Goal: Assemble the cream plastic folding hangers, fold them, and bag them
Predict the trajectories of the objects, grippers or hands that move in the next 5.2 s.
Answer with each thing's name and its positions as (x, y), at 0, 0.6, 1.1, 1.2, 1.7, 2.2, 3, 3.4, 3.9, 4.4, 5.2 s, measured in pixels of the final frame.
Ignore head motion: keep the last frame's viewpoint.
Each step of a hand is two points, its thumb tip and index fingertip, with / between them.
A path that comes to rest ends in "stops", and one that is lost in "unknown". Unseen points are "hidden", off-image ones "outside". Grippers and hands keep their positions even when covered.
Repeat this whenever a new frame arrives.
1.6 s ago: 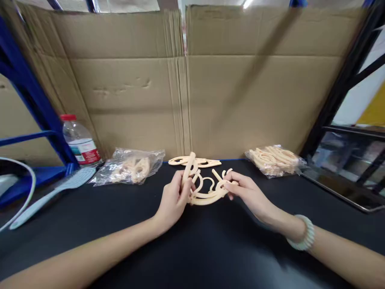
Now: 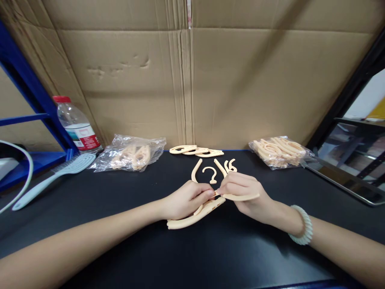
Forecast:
cream folding hanger: (196, 214) (192, 196) (192, 194) (192, 194) (198, 194) (205, 182) (195, 177) stops
small cream hanger end piece: (239, 197) (242, 155) (241, 169) stops
curved cream hanger arm: hidden hidden hidden hidden hidden hidden (241, 171) (222, 169) (219, 172) (219, 171) (222, 166)
left hand: (217, 191)/(208, 207) (210, 172)/(214, 184) (208, 170)/(211, 181) (207, 168)/(211, 178) (205, 172)/(210, 173) (210, 176)/(211, 177) (198, 167)/(198, 174) (198, 168)/(199, 175) (199, 168)/(199, 175) stops
right hand: (227, 187)/(220, 200) (242, 164)/(235, 156) (240, 163)/(239, 161) (240, 163)/(238, 160) (213, 213)/(206, 214) (218, 192)/(214, 188) (231, 177)/(224, 181) (229, 176)/(218, 180) (223, 182)/(213, 184) (221, 184)/(216, 185) (235, 174)/(232, 172)

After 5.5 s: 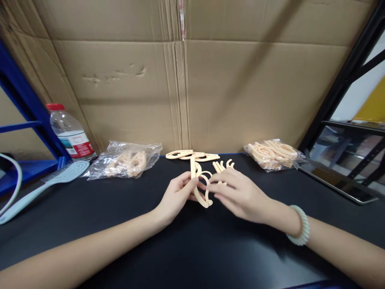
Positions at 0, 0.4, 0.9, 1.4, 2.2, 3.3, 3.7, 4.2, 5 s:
cream folding hanger: (197, 186) (199, 190) (199, 191) (202, 193) (204, 200) (187, 205) (189, 203) (192, 199) (193, 190)
small cream hanger end piece: hidden hidden hidden (231, 201) (225, 199) (227, 172) (228, 172) (228, 172) hidden
cream hanger hook: hidden hidden (218, 207) (204, 212) hidden (201, 203) (201, 198) (205, 192) hidden
left hand: (202, 177)/(203, 180) (205, 180)/(205, 183) (204, 183)/(207, 189) (202, 191)/(209, 179) (205, 201)/(198, 204) (196, 173)/(193, 182) (196, 174)/(190, 182) (195, 172)/(190, 181) (208, 198)/(217, 185)
right hand: (221, 189)/(210, 187) (215, 203)/(207, 203) (216, 191)/(206, 180) (215, 183)/(214, 193) (216, 200)/(221, 213) (229, 180)/(214, 176) (210, 223)/(199, 206) (208, 218)/(207, 211) (216, 199)/(221, 204)

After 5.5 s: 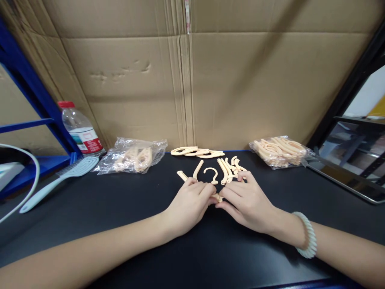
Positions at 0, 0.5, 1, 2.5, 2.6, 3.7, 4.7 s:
cream folding hanger: (196, 188) (193, 187) (190, 171) (192, 167) (192, 167) (191, 165) (191, 164)
cream hanger hook: hidden (227, 198) (232, 181) (212, 168) stops
left hand: (215, 195)/(213, 200) (214, 196)/(212, 205) (194, 177)/(195, 180) (199, 184)/(199, 180) (199, 184)/(199, 180) stops
right hand: (220, 200)/(226, 204) (217, 204)/(226, 205) (223, 184)/(225, 186) (224, 178)/(223, 178) (228, 176)/(225, 172) (226, 179)/(232, 185) (218, 202)/(210, 198)

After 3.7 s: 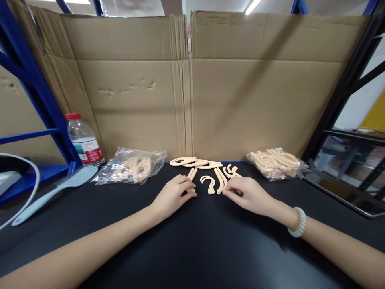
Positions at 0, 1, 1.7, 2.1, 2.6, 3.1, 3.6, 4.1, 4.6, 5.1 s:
cream folding hanger: (183, 161) (183, 161) (184, 161) (185, 157) (214, 208) (216, 211) (208, 200) (211, 195) (203, 221) (199, 227)
small cream hanger end piece: hidden hidden hidden hidden hidden hidden hidden (230, 163) (231, 179) (225, 206)
left hand: (195, 193)/(196, 190) (196, 194)/(197, 189) (186, 164)/(186, 159) (184, 160)/(185, 158) (215, 221)/(216, 192) (214, 202)/(217, 202) (197, 187)/(199, 195) (208, 196)/(211, 197) (216, 204)/(217, 203) (219, 206)/(220, 213)
right hand: (224, 191)/(230, 198) (216, 214)/(208, 211) (222, 211)/(222, 221) (225, 198)/(218, 201) (218, 199)/(220, 205) (220, 198)/(227, 204) (226, 187)/(230, 192) (227, 184)/(231, 185) (220, 198)/(223, 196) (220, 206)/(216, 205)

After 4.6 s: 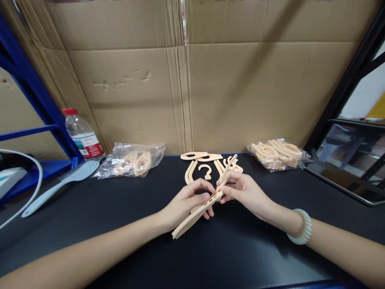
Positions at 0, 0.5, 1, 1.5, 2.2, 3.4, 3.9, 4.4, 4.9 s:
cream folding hanger: (200, 210) (197, 216) (196, 220) (195, 225) (190, 209) (202, 202) (204, 191) (197, 189) (198, 190)
small cream hanger end piece: (229, 169) (223, 196) (234, 183) (239, 194) (240, 149) (236, 168) hidden hidden hidden
curved cream hanger arm: hidden hidden hidden hidden hidden hidden (234, 185) (239, 178) (226, 167)
left hand: (214, 195)/(215, 194) (217, 197)/(218, 203) (216, 196)/(214, 212) (216, 199)/(211, 218) (209, 187)/(212, 184) (202, 176)/(211, 180) (207, 181)/(212, 190) (198, 175)/(203, 187) (199, 175)/(204, 187)
right hand: (218, 189)/(221, 187) (218, 196)/(214, 196) (217, 194)/(217, 198) (224, 195)/(218, 207) (242, 156)/(236, 149) (213, 220)/(213, 221) (225, 200)/(223, 204) (227, 195)/(224, 206) (232, 173)/(226, 177)

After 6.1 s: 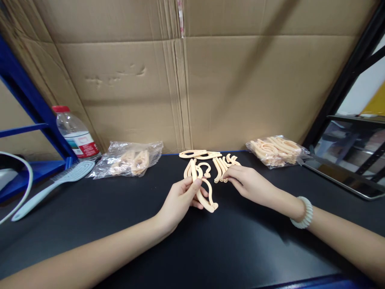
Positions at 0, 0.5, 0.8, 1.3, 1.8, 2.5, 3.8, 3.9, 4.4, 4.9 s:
cream folding hanger: (202, 193) (205, 196) (206, 197) (205, 196) (201, 191) (203, 194) (200, 209) (200, 210) (199, 213) (192, 219)
small cream hanger end piece: hidden hidden hidden hidden hidden hidden (238, 214) (238, 214) (227, 202) (230, 179)
left hand: (204, 178)/(208, 183) (211, 184)/(211, 187) (214, 188)/(214, 186) (212, 187)/(212, 183) (205, 182)/(205, 178) (208, 185)/(208, 184) (209, 202)/(198, 206) (208, 203)/(198, 206) (204, 203)/(198, 208) (208, 193)/(203, 206)
right hand: (231, 178)/(224, 182) (217, 208)/(210, 212) (217, 206)/(213, 212) (219, 205)/(216, 210) (216, 208)/(213, 206) (221, 185)/(213, 181) (213, 200)/(218, 214) (213, 201)/(219, 216) (216, 202)/(223, 216) (227, 179)/(225, 187)

